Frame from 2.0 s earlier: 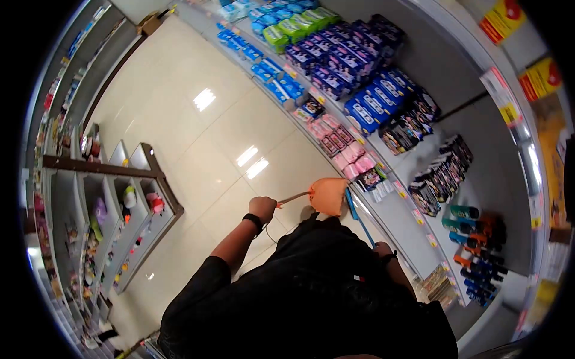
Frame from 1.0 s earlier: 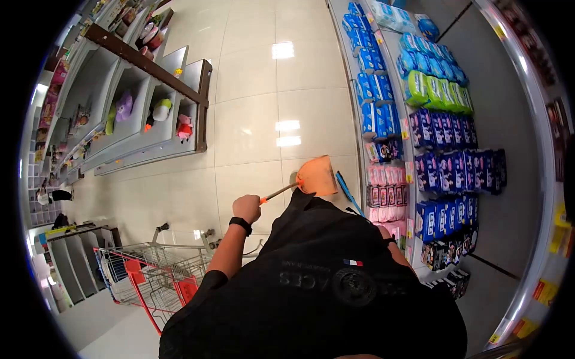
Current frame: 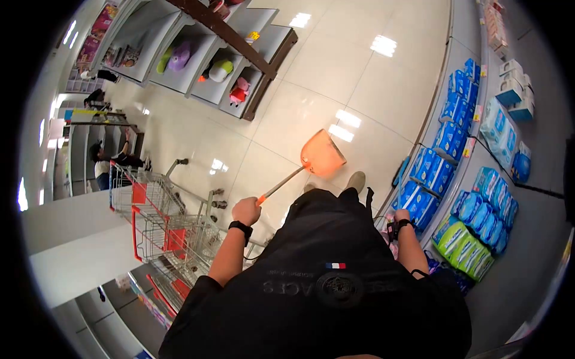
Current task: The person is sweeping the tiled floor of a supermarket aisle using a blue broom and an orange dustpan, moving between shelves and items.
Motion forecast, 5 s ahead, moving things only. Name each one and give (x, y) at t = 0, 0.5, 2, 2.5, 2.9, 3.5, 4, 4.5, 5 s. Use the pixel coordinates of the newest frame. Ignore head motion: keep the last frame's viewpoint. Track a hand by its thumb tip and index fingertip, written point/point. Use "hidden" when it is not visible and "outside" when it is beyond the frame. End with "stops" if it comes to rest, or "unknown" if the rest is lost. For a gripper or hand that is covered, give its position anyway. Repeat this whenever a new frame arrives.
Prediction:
orange long-handled dustpan: (322, 155) (303, 149) (251, 101) (254, 92) (243, 111) (224, 121) (235, 98) (247, 98) (252, 96)
blue broom: (399, 176) (398, 166) (287, 65) (265, 56) (254, 68) (251, 81) (254, 64) (260, 72) (264, 65)
left hand: (259, 207)/(257, 203) (250, 211)/(246, 208) (223, 159)/(221, 163) (228, 161)/(227, 166) (215, 178)/(215, 182) (208, 175)/(210, 179) (214, 154)/(215, 158) (229, 148)/(229, 154) (232, 148)/(233, 154)
right hand: (394, 215)/(395, 216) (394, 193)/(394, 196) (315, 84)/(317, 86) (289, 73)/(293, 74) (267, 94)/(271, 90) (284, 70)/(286, 71) (288, 70)/(290, 69) (297, 68)/(301, 69) (311, 54)/(309, 56)

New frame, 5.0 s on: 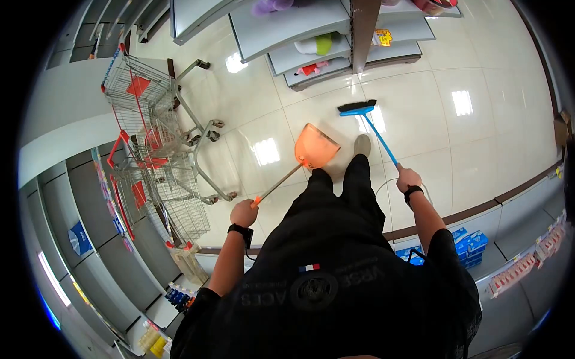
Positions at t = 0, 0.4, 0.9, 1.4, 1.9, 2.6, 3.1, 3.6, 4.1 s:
orange long-handled dustpan: (315, 147) (314, 139) (330, 126) (327, 126) (327, 124) (318, 124) (316, 125) (322, 116) (319, 113)
blue broom: (360, 113) (378, 111) (381, 121) (363, 130) (362, 114) (380, 101) (317, 131) (411, 78) (382, 79)
left hand: (256, 206)/(254, 206) (262, 189)/(259, 190) (289, 161)/(288, 161) (299, 155)/(298, 155) (299, 155)/(297, 156) (298, 153)/(297, 154) stops
right hand: (403, 175)/(401, 166) (412, 171)/(409, 163) (392, 169)/(393, 168) (405, 187)/(402, 179) (373, 156)/(374, 156) (395, 149)/(396, 144) (360, 173)/(360, 168) (417, 123)/(420, 120) (395, 128)/(396, 127)

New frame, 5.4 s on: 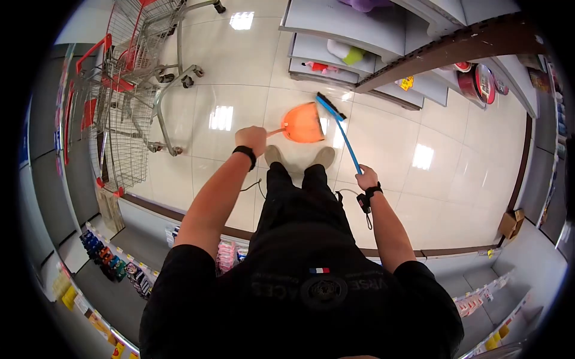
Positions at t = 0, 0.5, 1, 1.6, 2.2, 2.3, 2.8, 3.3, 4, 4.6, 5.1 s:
orange long-handled dustpan: (303, 124) (263, 123) (250, 125) (253, 122) (225, 142) (220, 144) (196, 157) (189, 133) (162, 128) (161, 108) (161, 97)
blue broom: (333, 112) (313, 97) (304, 118) (295, 122) (266, 141) (285, 146) (308, 155) (229, 108) (171, 95) (159, 76) (176, 66)
left hand: (259, 139)/(259, 141) (230, 152)/(229, 151) (227, 146)/(227, 145) (229, 142)/(229, 141) (211, 162)/(212, 161) (204, 171)/(205, 171) (182, 209)/(184, 208) (172, 195)/(174, 195) (157, 192)/(158, 192) (144, 188)/(146, 191) (138, 167)/(139, 172)
right hand: (358, 174)/(360, 165) (334, 143)/(334, 140) (346, 176)/(345, 167) (306, 166)/(306, 165) (315, 196)/(316, 185) (322, 196)/(324, 188) (327, 185)/(333, 186) (273, 142)/(277, 139) (219, 88)/(222, 89) (184, 71)/(188, 73) (208, 52)/(213, 54)

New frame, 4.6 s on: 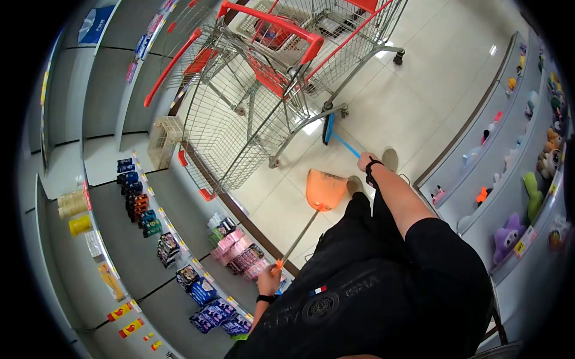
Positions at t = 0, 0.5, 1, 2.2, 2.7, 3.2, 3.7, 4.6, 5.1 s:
orange long-handled dustpan: (325, 189) (331, 177) (348, 144) (377, 96) (396, 70) (387, 79) (378, 78) (379, 84) (367, 103)
blue broom: (332, 131) (353, 134) (389, 116) (384, 57) (418, 63) (389, 40) (383, 50) (393, 77) (371, 103)
left hand: (280, 270)/(276, 266) (290, 262)/(285, 259) (306, 239)/(300, 235) (350, 178)/(341, 178) (361, 136)/(351, 132) (362, 128)/(358, 129) (364, 115)/(363, 120) (360, 111)/(356, 121) (363, 143)/(357, 146)
right hand: (363, 161)/(364, 162) (396, 164)/(396, 165) (430, 144)/(429, 145) (428, 71)/(428, 76) (457, 95)/(457, 98) (440, 75)/(438, 73) (416, 77)/(418, 80) (433, 96)/(432, 97) (423, 131)/(424, 135)

